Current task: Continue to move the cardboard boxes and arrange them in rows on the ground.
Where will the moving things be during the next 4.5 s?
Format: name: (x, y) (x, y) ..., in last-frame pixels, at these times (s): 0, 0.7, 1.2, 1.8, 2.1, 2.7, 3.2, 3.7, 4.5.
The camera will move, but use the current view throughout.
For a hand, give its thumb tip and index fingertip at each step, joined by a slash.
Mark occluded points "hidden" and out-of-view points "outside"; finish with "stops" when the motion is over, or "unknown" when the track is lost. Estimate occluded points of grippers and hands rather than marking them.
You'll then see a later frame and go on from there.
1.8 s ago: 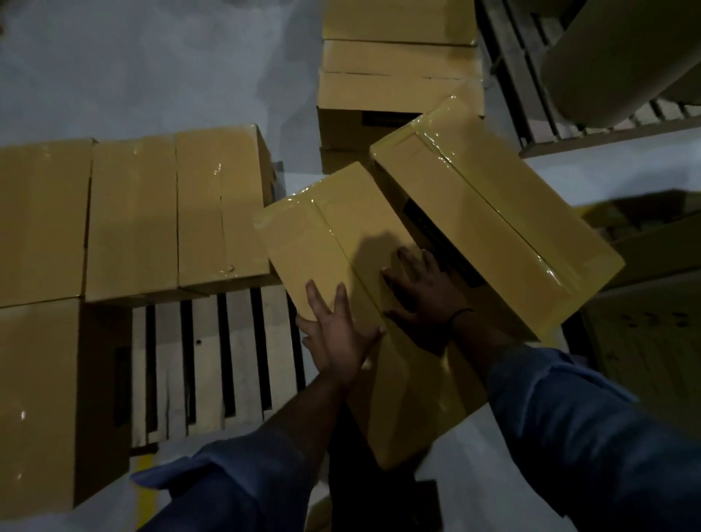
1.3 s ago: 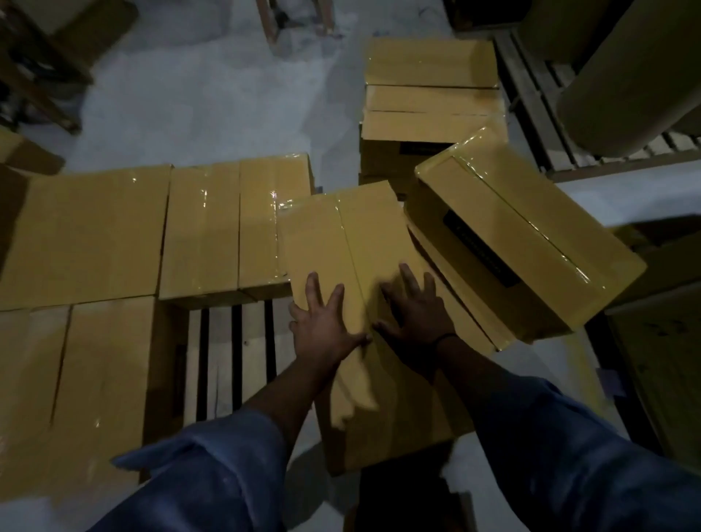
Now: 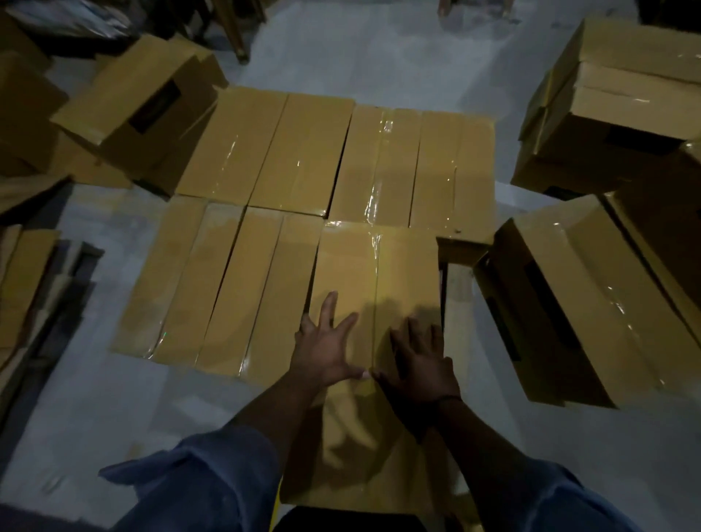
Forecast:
taped brown cardboard box: (372, 362) (350, 330) (351, 324) (349, 323) (350, 317) (351, 308) (352, 308) (352, 308) (351, 302)
left hand: (369, 375)/(355, 313) (337, 346)/(338, 304) (330, 357)/(332, 317) (309, 413)/(322, 360) (309, 406)/(322, 356) (309, 392)/(324, 347) (292, 373)/(320, 352) (292, 370)/(320, 352) (346, 388)/(350, 345)
right hand: (372, 373)/(393, 326) (347, 341)/(365, 314) (343, 352)/(359, 323) (335, 422)/(347, 373) (341, 424)/(349, 378) (341, 413)/(350, 367) (344, 413)/(352, 369) (343, 411)/(351, 368) (361, 386)/(381, 358)

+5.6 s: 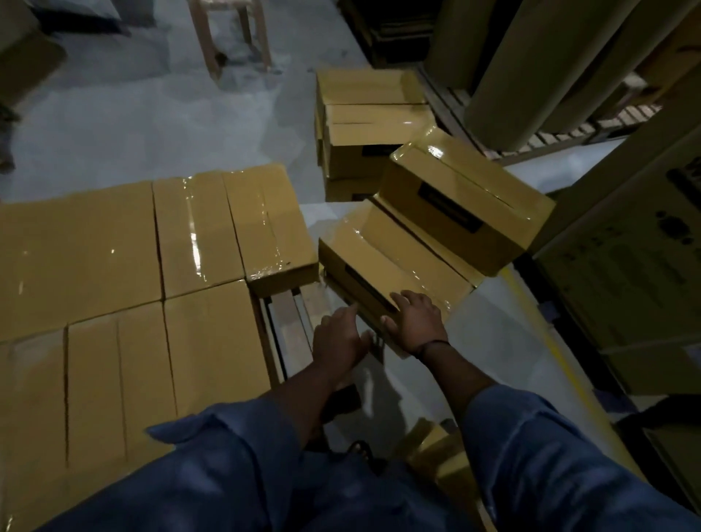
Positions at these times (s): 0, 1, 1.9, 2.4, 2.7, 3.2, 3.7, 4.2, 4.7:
taped brown cardboard box: (389, 274) (381, 273) (384, 280) (379, 316) (375, 344) (338, 373) (317, 359) (310, 346) (308, 348)
left hand: (371, 329)/(354, 303) (408, 265)/(388, 263) (409, 273)/(380, 262) (381, 317)/(355, 291) (372, 349)/(343, 318) (335, 391)/(311, 358) (313, 386)/(294, 356) (313, 404)/(300, 363) (299, 446)/(296, 395)
right hand: (385, 317)/(393, 294) (418, 250)/(413, 238) (409, 264)/(402, 248) (383, 302)/(382, 290) (372, 332)/(372, 317) (338, 372)/(337, 353) (318, 371)/(318, 351) (321, 373)/(316, 348) (327, 432)/(324, 387)

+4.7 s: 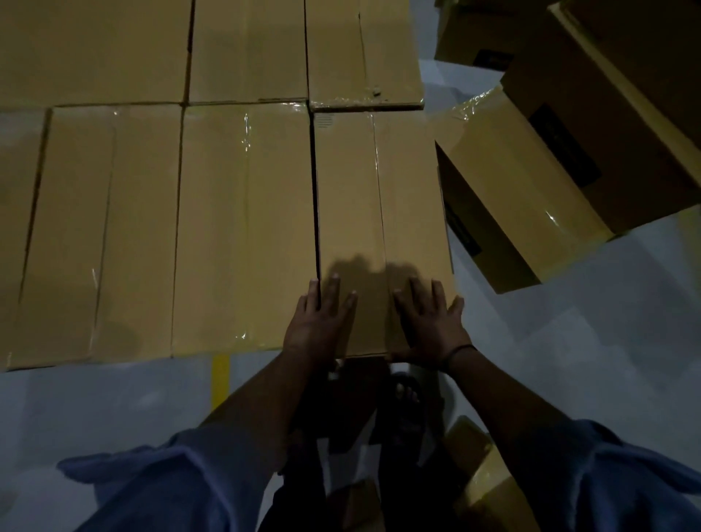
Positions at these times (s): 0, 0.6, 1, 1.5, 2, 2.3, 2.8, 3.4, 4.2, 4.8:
taped brown cardboard box: (381, 230) (378, 225) (378, 219) (374, 218) (376, 217) (381, 182) stops
left hand: (341, 363)/(352, 288) (339, 356)/(349, 283) (334, 342)/(350, 274) (324, 338)/(350, 273) (335, 345)/(349, 272) (357, 321)/(361, 252) (524, 249)/(489, 111) outside outside outside
right hand: (390, 356)/(398, 290) (404, 354)/(395, 285) (402, 345)/(394, 278) (401, 345)/(395, 276) (400, 344)/(394, 276) (390, 293)/(408, 237) (514, 215)/(560, 142) outside outside outside

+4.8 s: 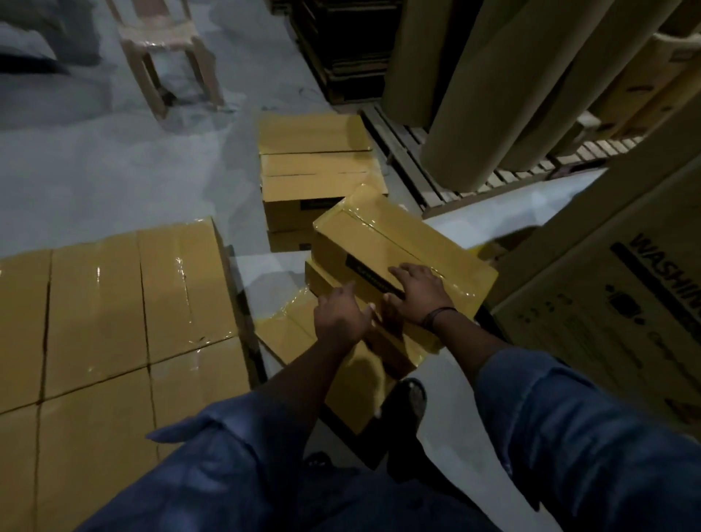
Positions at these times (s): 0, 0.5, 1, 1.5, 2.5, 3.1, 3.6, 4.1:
taped brown cardboard box: (400, 258) (391, 262) (392, 275) (392, 283) (241, 410) (207, 451) (207, 449) (192, 449)
left hand: (373, 301)/(352, 280) (409, 265)/(388, 258) (413, 264)/(388, 255) (415, 267)/(376, 256) (231, 498)/(195, 437) outside/(138, 487) outside/(149, 484) outside/(146, 482)
right hand: (387, 294)/(391, 268) (422, 249)/(418, 232) (422, 248)/(415, 229) (418, 257)/(410, 242) (243, 464)/(247, 413) outside/(197, 477) (189, 528)/(201, 480) (184, 514)/(200, 478)

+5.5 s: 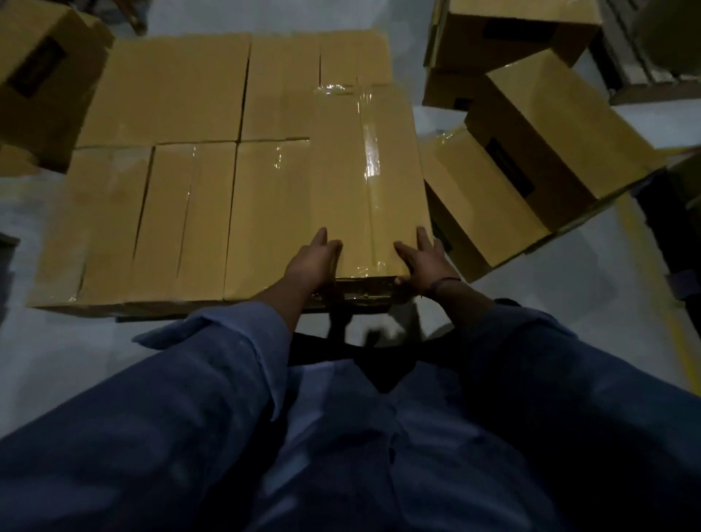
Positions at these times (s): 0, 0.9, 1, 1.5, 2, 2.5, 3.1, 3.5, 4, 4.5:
taped brown cardboard box: (369, 181) (366, 175) (366, 174) (350, 150) (373, 145) (375, 152) (369, 150) (368, 139) (369, 164) (369, 164)
taped brown cardboard box: (559, 137) (559, 137) (559, 137) (559, 137) (559, 137) (559, 137) (559, 137) (559, 137) (559, 137) (541, 136)
left hand: (327, 286)/(336, 250) (324, 278)/(333, 238) (325, 276)/(334, 239) (323, 220)/(321, 177) (374, 141)/(364, 111) (411, 95)/(399, 83) (408, 101)/(397, 86) (416, 99)/(402, 81) (533, 134)/(517, 125) (577, 131)/(550, 111)
right hand: (400, 280)/(396, 245) (397, 272)/(393, 240) (397, 272)/(392, 240) (384, 215)/(388, 189) (411, 119)/(424, 122) (412, 129)/(407, 148) (410, 140)/(399, 155) (417, 131)/(409, 153) (525, 145)/(532, 148) (584, 122)/(594, 108)

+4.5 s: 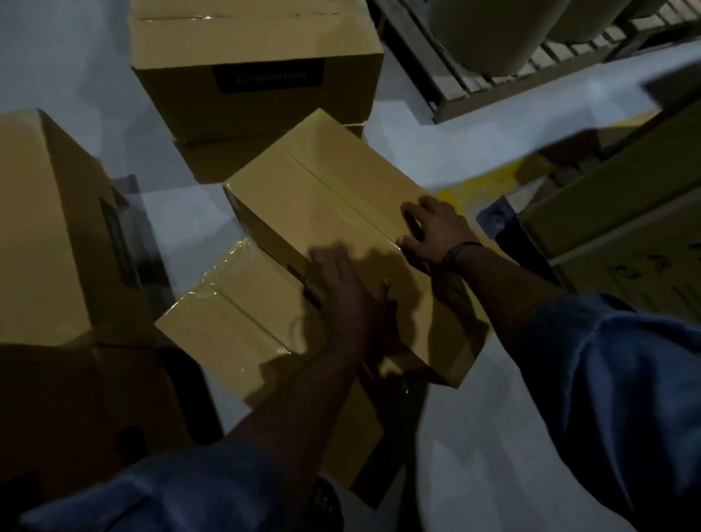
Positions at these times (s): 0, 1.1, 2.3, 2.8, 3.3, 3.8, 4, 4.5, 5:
taped brown cardboard box: (356, 241) (297, 305) hidden hidden outside outside outside outside outside
left hand: (389, 282)/(340, 248) outside/(80, 296) unknown
right hand: (400, 240)/(407, 207) (228, 527)/(358, 309) unknown

